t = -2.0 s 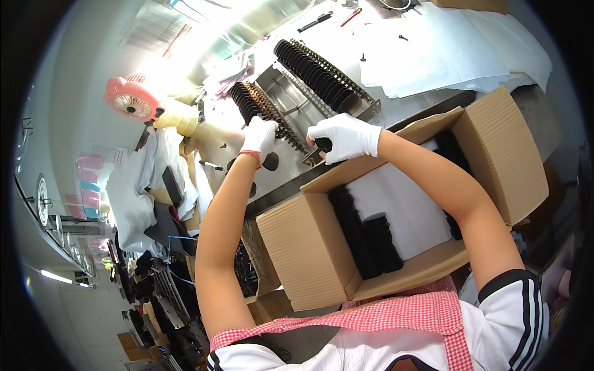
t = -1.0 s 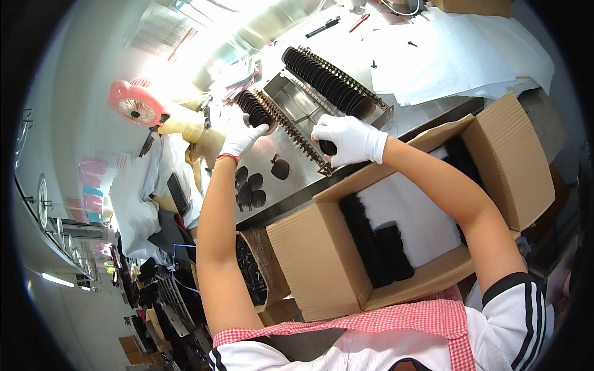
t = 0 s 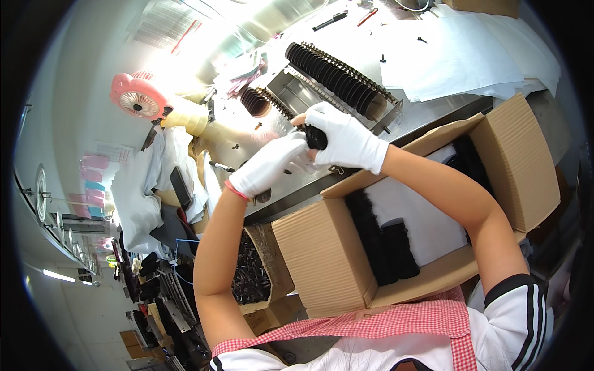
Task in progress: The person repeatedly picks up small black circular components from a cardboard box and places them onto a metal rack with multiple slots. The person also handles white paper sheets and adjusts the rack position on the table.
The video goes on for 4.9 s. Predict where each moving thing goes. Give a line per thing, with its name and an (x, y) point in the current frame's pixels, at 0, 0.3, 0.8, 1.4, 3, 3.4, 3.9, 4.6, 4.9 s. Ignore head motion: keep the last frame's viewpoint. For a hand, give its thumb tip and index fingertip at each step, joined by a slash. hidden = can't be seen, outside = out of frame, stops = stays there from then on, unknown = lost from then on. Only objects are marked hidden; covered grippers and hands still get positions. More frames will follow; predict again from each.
stack of dark lenses: (315, 137) (332, 153) (333, 155) (332, 136) (383, 219) (388, 222) stops
stack of dark lenses: (362, 97) (362, 97) (362, 97) (362, 97) (362, 97) (362, 97) (368, 98) (367, 118) (363, 119)
left hand: (299, 149)/(308, 156) (263, 106)/(230, 80) (272, 98)/(267, 99) (286, 118)/(286, 113) (392, 203)/(387, 196) (364, 108)/(327, 89) (372, 106)/(367, 105) (338, 123)/(329, 119) (344, 87)/(316, 74)
right hand: (311, 156)/(297, 124) (338, 167)/(319, 145) (337, 167)/(318, 151) (323, 149)/(321, 111) (386, 217)/(389, 199) (347, 171)/(338, 146) (350, 183)/(333, 148) (348, 135)/(340, 105) (352, 136)/(336, 111)

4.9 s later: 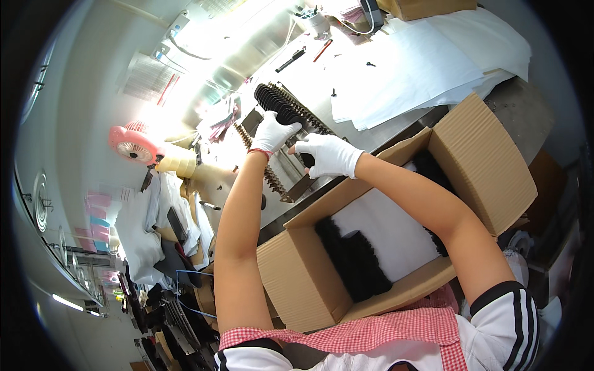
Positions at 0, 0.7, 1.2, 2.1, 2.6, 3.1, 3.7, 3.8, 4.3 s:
stack of dark lenses: (307, 159) (304, 156) (300, 152) (270, 290) (251, 288) (286, 171) (293, 162) (292, 161) (280, 153)
left hand: (300, 127)/(277, 117) (284, 131)/(277, 129) (281, 141)/(283, 138) (274, 269)/(288, 267) (262, 282)/(262, 272) (255, 180)/(254, 166) (287, 122)/(279, 125) (287, 120)/(286, 125) (280, 146)/(286, 144)
right hand: (307, 172)/(292, 152) (306, 170)/(292, 149) (293, 168)/(291, 129) (254, 275)/(254, 271) (261, 292)/(230, 276) (292, 180)/(274, 168) (296, 175)/(285, 160) (294, 173)/(285, 156) (280, 168)/(271, 131)

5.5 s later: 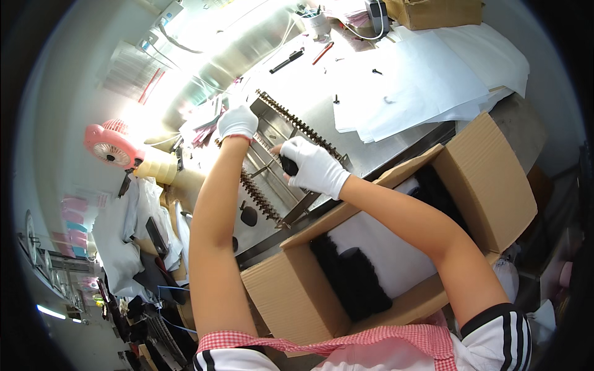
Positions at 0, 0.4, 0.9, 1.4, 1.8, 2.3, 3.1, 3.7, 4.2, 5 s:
slotted metal rack: (278, 153) (278, 153) (278, 153) (280, 160) (276, 142) (226, 205) (198, 302) (203, 310) (211, 316) (297, 278)
stack of dark lenses: (289, 165) (307, 189) (353, 235) (351, 241) (347, 249) stops
thin metal wire: hidden hidden hidden hidden hidden hidden hidden (250, 229) (227, 184) hidden
left hand: (246, 111)/(242, 106) (305, 184)/(303, 179) (360, 251)/(359, 233) (368, 231)/(358, 234) (348, 226)/(349, 224) (213, 246)/(154, 233) (194, 319)/(167, 304) (197, 326)/(172, 310) (208, 332)/(187, 314) (279, 318)/(258, 280)
right hand: (286, 174)/(276, 151) (301, 210)/(295, 165) (385, 245)/(370, 209) (329, 196)/(309, 188) (299, 195)/(296, 180) (229, 170)/(227, 196) (223, 265)/(241, 262) (203, 202)/(209, 206) (236, 173)/(230, 170) (529, 108)/(528, 111)

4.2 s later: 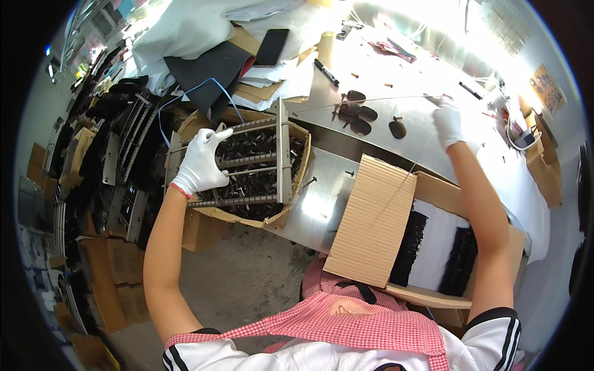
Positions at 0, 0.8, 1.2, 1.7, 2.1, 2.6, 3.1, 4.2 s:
slotted metal rack: (234, 160) (387, 196) (474, 246) hidden hidden hidden hidden hidden
left hand: (220, 172)/(229, 131) (407, 222)/(448, 179) (489, 260)/(522, 223) (481, 256)/(489, 229) (415, 301)/(426, 288) (415, 302)/(428, 288) (401, 294)/(423, 283) (392, 285)/(397, 268)
right hand: (435, 104)/(426, 97) (534, 264)/(530, 267) (500, 310)/(537, 280) unknown

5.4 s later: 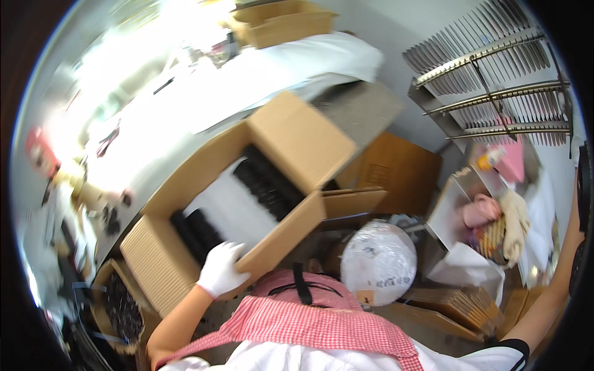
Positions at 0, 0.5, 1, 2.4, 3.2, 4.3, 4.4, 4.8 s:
slotted metal rack: hidden (153, 89) (143, 129) (147, 147) stops
stack of dark lenses: hidden hidden hidden (183, 121) (165, 115) (162, 122) (162, 125) (163, 156)
left hand: (247, 273)/(244, 249) (192, 232)/(178, 207) (166, 245)/(155, 227) (187, 173)/(169, 157) (175, 163)/(162, 156) (179, 163)/(183, 158) (179, 162)/(183, 158) (149, 154)/(163, 144)

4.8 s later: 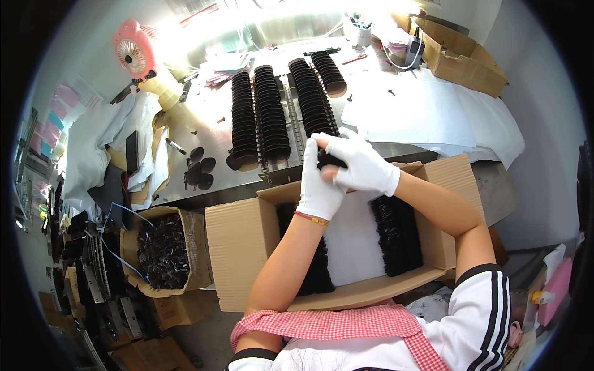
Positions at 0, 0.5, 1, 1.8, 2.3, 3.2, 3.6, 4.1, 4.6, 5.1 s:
stack of dark lenses: (330, 160) (321, 158) (320, 157) (368, 203) (378, 200) (385, 193) (379, 196) stops
small bunch of dark lenses: (321, 59) (321, 59) (321, 59) (321, 59) (321, 59) (321, 59) (316, 61) (320, 62) (315, 70) (346, 61)
left hand: (307, 141)/(326, 137) (330, 159)/(333, 158) (329, 161)/(334, 159) (353, 183)/(364, 182) (357, 193)/(358, 188) (387, 196)/(374, 185) (343, 163)/(333, 146) (337, 167)/(335, 162) (338, 165)/(336, 160) (337, 159)/(336, 150)
right hand: (326, 163)/(319, 137) (332, 91)/(330, 80) (328, 94)/(321, 77) (366, 217)/(370, 195) (384, 190)/(382, 183) (375, 151)/(370, 145) (322, 69)/(329, 51) (319, 74)/(314, 59) (318, 75)/(311, 62) (346, 68)/(340, 59)

